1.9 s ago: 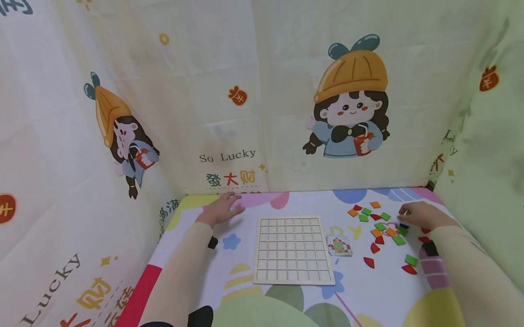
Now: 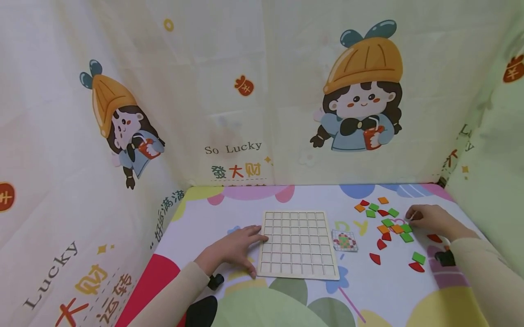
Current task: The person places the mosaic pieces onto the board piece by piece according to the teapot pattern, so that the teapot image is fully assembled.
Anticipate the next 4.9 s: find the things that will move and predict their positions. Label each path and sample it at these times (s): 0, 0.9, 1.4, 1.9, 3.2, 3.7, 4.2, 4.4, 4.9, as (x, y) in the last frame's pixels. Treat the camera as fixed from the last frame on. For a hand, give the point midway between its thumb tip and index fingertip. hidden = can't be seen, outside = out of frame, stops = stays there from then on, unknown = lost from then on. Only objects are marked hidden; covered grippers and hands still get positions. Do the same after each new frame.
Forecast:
blue semicircle mosaic piece: (408, 221) (392, 210) (366, 209) (347, 208) (310, 210) (299, 212) (294, 212) (293, 213) (293, 216)
right hand: (413, 225) (399, 213) (371, 211) (352, 210) (312, 209) (301, 212) (296, 212) (294, 213) (294, 219)

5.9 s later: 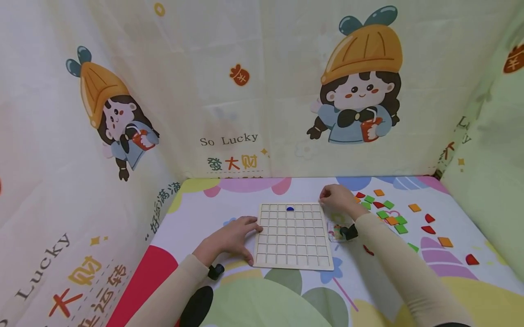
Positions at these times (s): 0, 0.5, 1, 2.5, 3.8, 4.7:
red quarter-circle mosaic piece: (360, 195) (360, 195) (360, 195) (353, 192) (323, 199) (298, 203)
right hand: (322, 201) (340, 194) (361, 193) (355, 194) (325, 198) (300, 201)

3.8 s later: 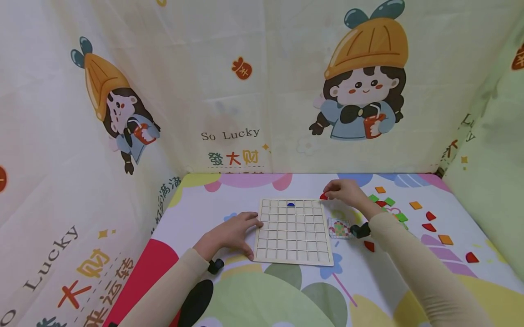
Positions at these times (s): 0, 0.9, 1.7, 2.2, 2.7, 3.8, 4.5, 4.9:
red quarter-circle mosaic piece: (324, 196) (299, 199) (286, 204) (284, 206) stops
right hand: (326, 195) (301, 197) (287, 202) (284, 204) (284, 207) (287, 203) (310, 196) (324, 193)

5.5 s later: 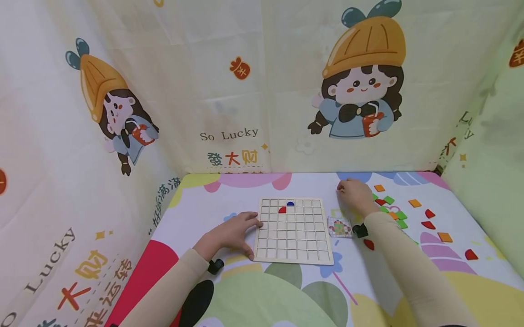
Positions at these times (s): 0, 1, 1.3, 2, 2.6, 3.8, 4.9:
orange square mosaic piece: hidden (357, 194) (355, 195) (346, 197) (332, 198) (304, 203) (291, 207)
right hand: (341, 192) (359, 198) (357, 199) (348, 199) (332, 199) (303, 204) (289, 210)

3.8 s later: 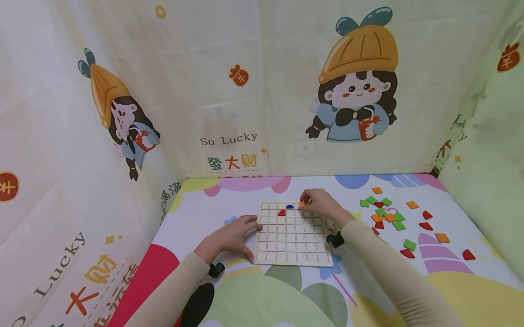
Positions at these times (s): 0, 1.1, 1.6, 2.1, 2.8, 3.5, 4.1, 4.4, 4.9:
orange square mosaic piece: (302, 205) (290, 210) stops
right hand: (302, 207) (288, 212) (288, 215) (289, 212) (320, 205) (367, 207) (380, 209) stops

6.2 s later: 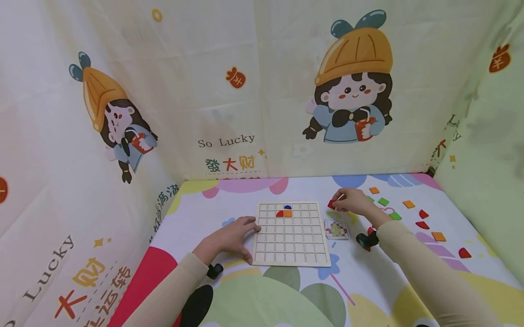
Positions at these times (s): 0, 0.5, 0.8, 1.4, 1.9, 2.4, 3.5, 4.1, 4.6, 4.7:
red quarter-circle mosaic piece: (332, 205) (318, 207) (312, 209) (300, 210) (297, 209) (295, 213) stops
right hand: (334, 205) (321, 206) (315, 208) (303, 210) (298, 208) (297, 215) (302, 210) (331, 202) (351, 198) (354, 198)

